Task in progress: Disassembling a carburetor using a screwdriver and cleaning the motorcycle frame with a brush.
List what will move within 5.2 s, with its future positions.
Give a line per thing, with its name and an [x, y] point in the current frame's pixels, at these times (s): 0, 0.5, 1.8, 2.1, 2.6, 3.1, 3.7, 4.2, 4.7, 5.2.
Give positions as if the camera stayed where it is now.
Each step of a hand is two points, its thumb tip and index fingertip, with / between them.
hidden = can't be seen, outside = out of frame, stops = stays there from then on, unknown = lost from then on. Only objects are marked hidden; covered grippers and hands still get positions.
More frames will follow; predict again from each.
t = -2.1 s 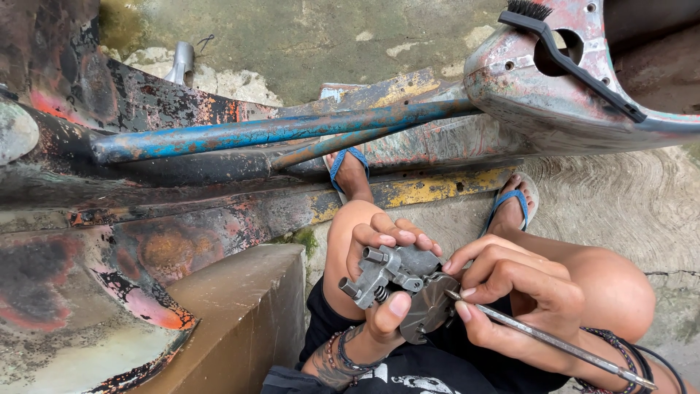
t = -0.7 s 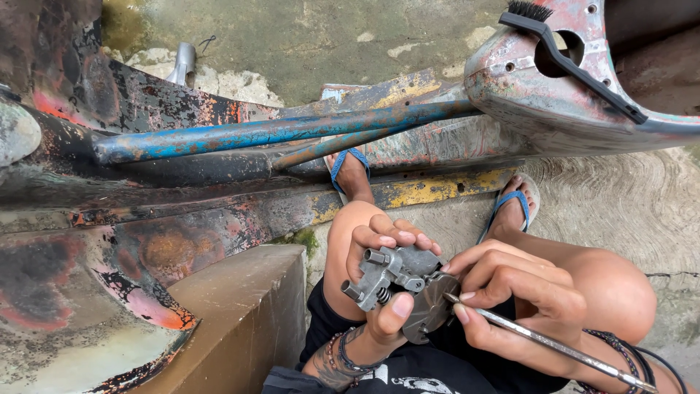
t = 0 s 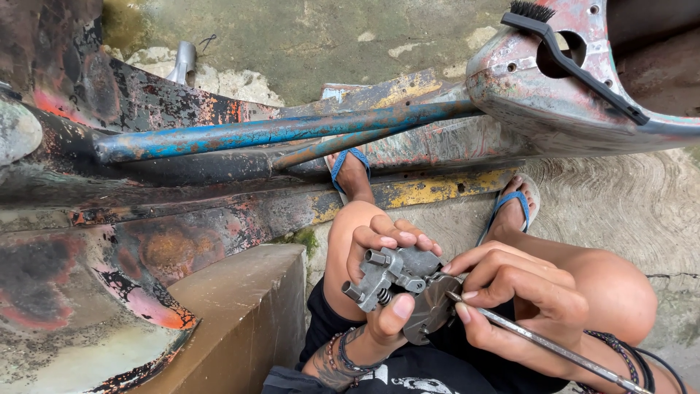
left hand: [406, 295]/[392, 252] [406, 298]/[389, 246] [406, 298]/[390, 248] [408, 296]/[390, 247] [411, 293]/[393, 246] [405, 297]/[390, 248] [398, 295]/[386, 247] [400, 299]/[388, 249] [400, 289]/[385, 246] [392, 284]/[384, 236]
right hand: [456, 305]/[484, 311] [459, 302]/[490, 313] [461, 299]/[492, 309] [464, 294]/[495, 306] [462, 293]/[495, 306] [458, 301]/[494, 310] [466, 298]/[487, 301] [452, 305]/[488, 314] [453, 303]/[485, 311] [468, 286]/[491, 297]

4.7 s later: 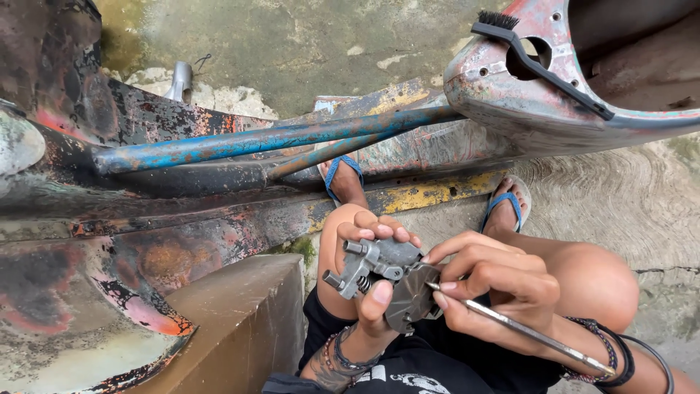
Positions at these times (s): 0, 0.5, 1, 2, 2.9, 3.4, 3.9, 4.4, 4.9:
long steel screwdriver: [521, 328] [530, 319] [518, 333] [529, 329] [537, 327] [529, 334] [525, 336] [532, 329] [534, 330]
right hand: [433, 293]/[463, 299] [446, 276]/[470, 285] [431, 301]/[450, 302] [438, 293]/[471, 301] [440, 292]/[473, 301] [436, 301]/[460, 305] [431, 304]/[461, 309] [440, 288]/[475, 299] [441, 288]/[476, 298]

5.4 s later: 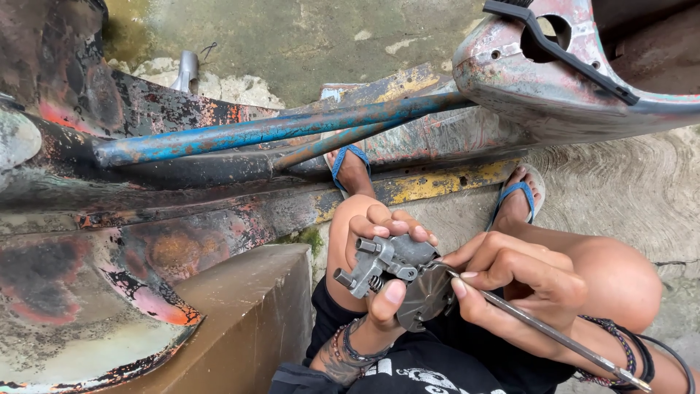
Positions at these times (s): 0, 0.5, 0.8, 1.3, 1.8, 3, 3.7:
long steel screwdriver: [549, 329] [552, 324] [554, 320] [543, 332] [541, 332] [552, 332] [563, 323]
right hand: [454, 284]/[491, 298] [456, 270]/[484, 285] [460, 285]/[479, 290] [443, 301]/[469, 304] [440, 306]/[469, 309] [450, 293]/[484, 302] [463, 293]/[494, 296]

